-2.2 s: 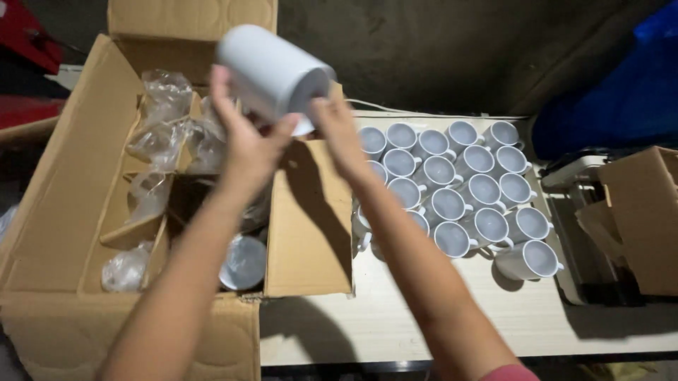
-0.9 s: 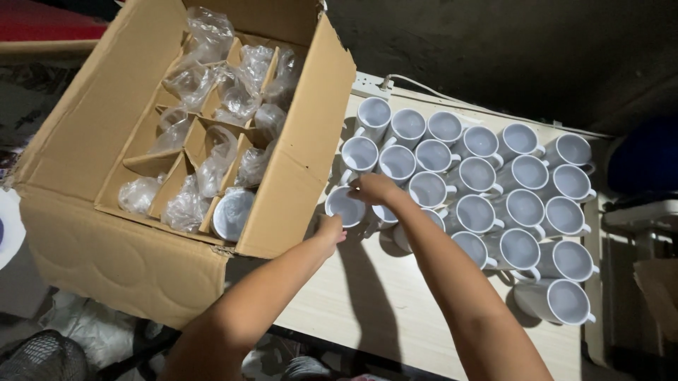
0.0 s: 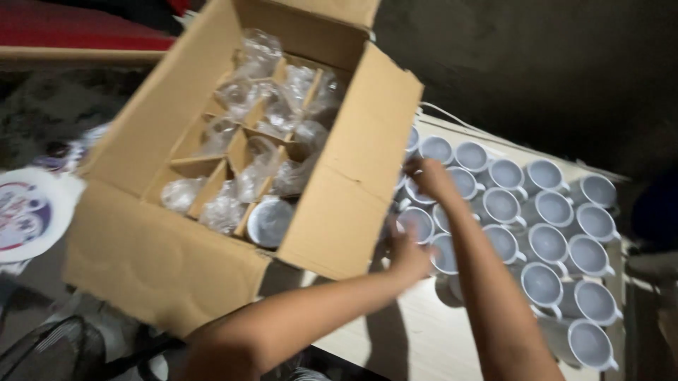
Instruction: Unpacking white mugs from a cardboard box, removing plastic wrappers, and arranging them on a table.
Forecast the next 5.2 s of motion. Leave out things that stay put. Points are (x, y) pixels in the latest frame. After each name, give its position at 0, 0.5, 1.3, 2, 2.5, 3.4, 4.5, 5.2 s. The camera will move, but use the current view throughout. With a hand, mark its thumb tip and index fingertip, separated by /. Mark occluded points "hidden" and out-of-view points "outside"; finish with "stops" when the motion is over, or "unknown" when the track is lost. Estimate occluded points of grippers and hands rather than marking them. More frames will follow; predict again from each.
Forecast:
white mug: (270, 222) (270, 222) (284, 229) (294, 233) (266, 193) (278, 103) (244, 90) (240, 98)
clear plastic wrapper: hidden hidden hidden hidden (256, 198) (273, 77) (295, 79) (283, 105)
left hand: (435, 248)/(412, 215) (325, 132)/(318, 136) (300, 236)/(299, 236) (310, 217)/(316, 216) (303, 166)/(304, 165) (259, 83)/(236, 81) (219, 80)/(260, 77) (233, 89)/(258, 78)
right hand: (414, 177)/(404, 170) (350, 112)/(359, 109) (291, 156)/(303, 150) (297, 155)/(309, 147) (303, 132)/(309, 136) (337, 81)/(329, 90) (310, 112)/(303, 113) (356, 88)/(357, 67)

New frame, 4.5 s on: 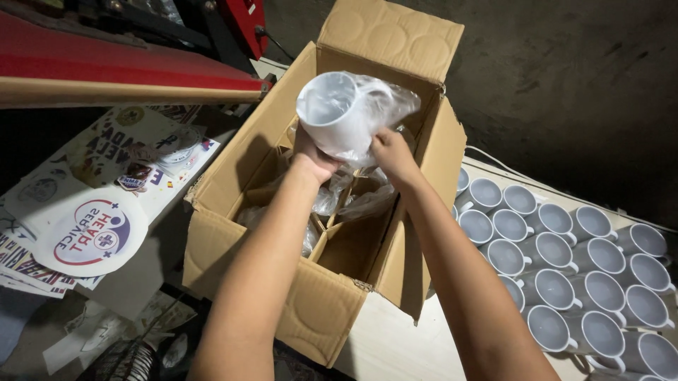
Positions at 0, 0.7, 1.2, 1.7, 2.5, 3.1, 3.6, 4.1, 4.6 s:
white mug: (337, 116) (340, 123) (349, 123) (352, 122) (413, 99) (407, 106) (401, 110) (421, 110) (549, 288)
clear plastic wrapper: (379, 111) (374, 131) (346, 141) (329, 122) (348, 127) (351, 257) (362, 245) (353, 254) (353, 254)
left hand: (305, 106)/(336, 107) (317, 115)/(336, 108) (311, 109)/(330, 106) (302, 120)/(304, 113) (330, 121)/(337, 126) (353, 242)/(353, 242) (380, 227)/(379, 225) (397, 135)/(389, 106) (519, 343)/(491, 268)
right hand: (371, 140)/(363, 140) (422, 123)/(423, 106) (383, 115)/(382, 109) (392, 116)/(385, 130) (425, 117)/(410, 107) (423, 117)/(406, 113) (421, 122)/(408, 119) (440, 128)/(425, 123) (561, 274)/(545, 275)

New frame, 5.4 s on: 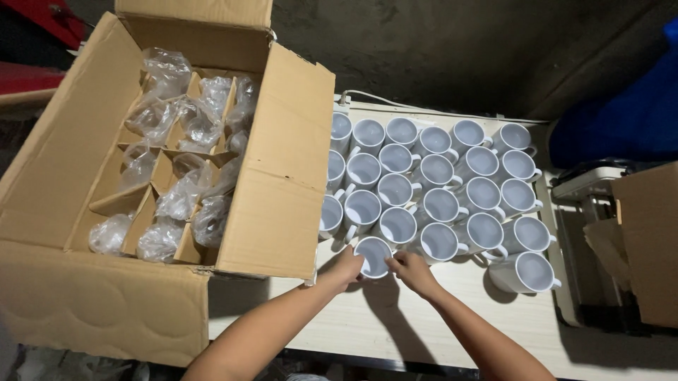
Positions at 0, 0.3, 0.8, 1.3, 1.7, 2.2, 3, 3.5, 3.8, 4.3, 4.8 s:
white mug: (373, 257) (371, 252) (357, 257) stops
cardboard divider tray: (178, 161) (178, 161) (178, 161) (178, 161) (178, 161) (178, 161) (178, 161) (187, 177) (184, 176) (165, 175) (153, 173)
left hand: (363, 260)/(365, 256) (357, 251)/(351, 248) (400, 291)/(379, 264) (224, 85)/(212, 60) (124, 146)/(101, 138) (132, 155)/(113, 158) (122, 176)/(123, 182) (119, 186)/(121, 187) (121, 188)/(124, 189) (120, 192)/(124, 194) (114, 186)/(119, 189)
right hand: (386, 260)/(393, 271) (382, 257)/(389, 267) (396, 240)/(402, 233) (279, 149)/(285, 141) (206, 150)/(211, 133) (219, 161)/(231, 143) (273, 88)/(280, 89) (284, 92)/(286, 93) (283, 97)/(285, 95) (268, 78)/(274, 79) (248, 67)/(262, 67)

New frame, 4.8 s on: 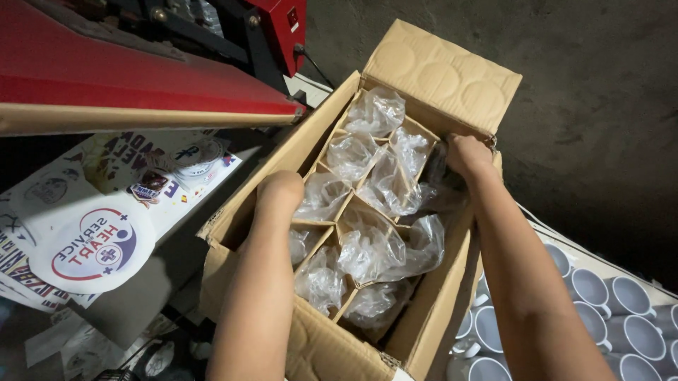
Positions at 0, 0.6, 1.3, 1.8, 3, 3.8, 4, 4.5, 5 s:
cardboard divider tray: (366, 212) (369, 210) (367, 206) (375, 199) (389, 197) (413, 170) (418, 169) (462, 153) (454, 141)
left hand: (292, 194)/(290, 197) (288, 189)/(287, 193) (291, 193)/(290, 194) (292, 192)/(293, 191) (301, 183)/(299, 184) (299, 122)/(301, 129) (279, 119)/(284, 118) (324, 142)/(304, 142) (304, 117)/(295, 120)
right hand: (444, 144)/(451, 147) (453, 149)/(457, 147) (458, 142)/(452, 132) (462, 118)/(473, 126) (471, 133)/(478, 132) (537, 78)/(543, 81) (545, 77)/(553, 74) (590, 56)/(593, 58) (626, 47)/(635, 35)

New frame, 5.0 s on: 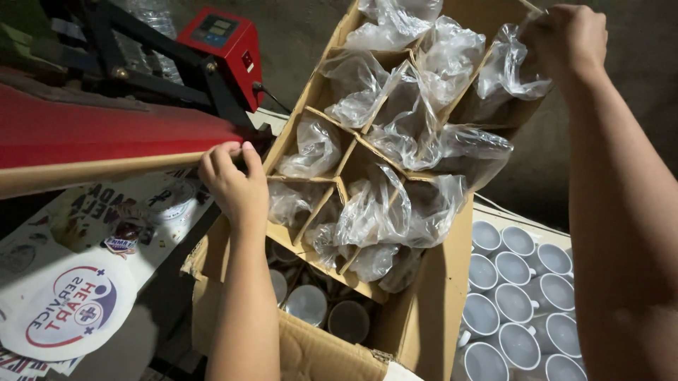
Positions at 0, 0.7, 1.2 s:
cardboard divider tray: (394, 143) (409, 116) (421, 124)
left hand: (247, 143)/(240, 148) (249, 150)/(239, 142) (289, 152)/(296, 147)
right hand: (533, 31)/(538, 20) (634, 15)/(626, 5) (591, 117)/(578, 117)

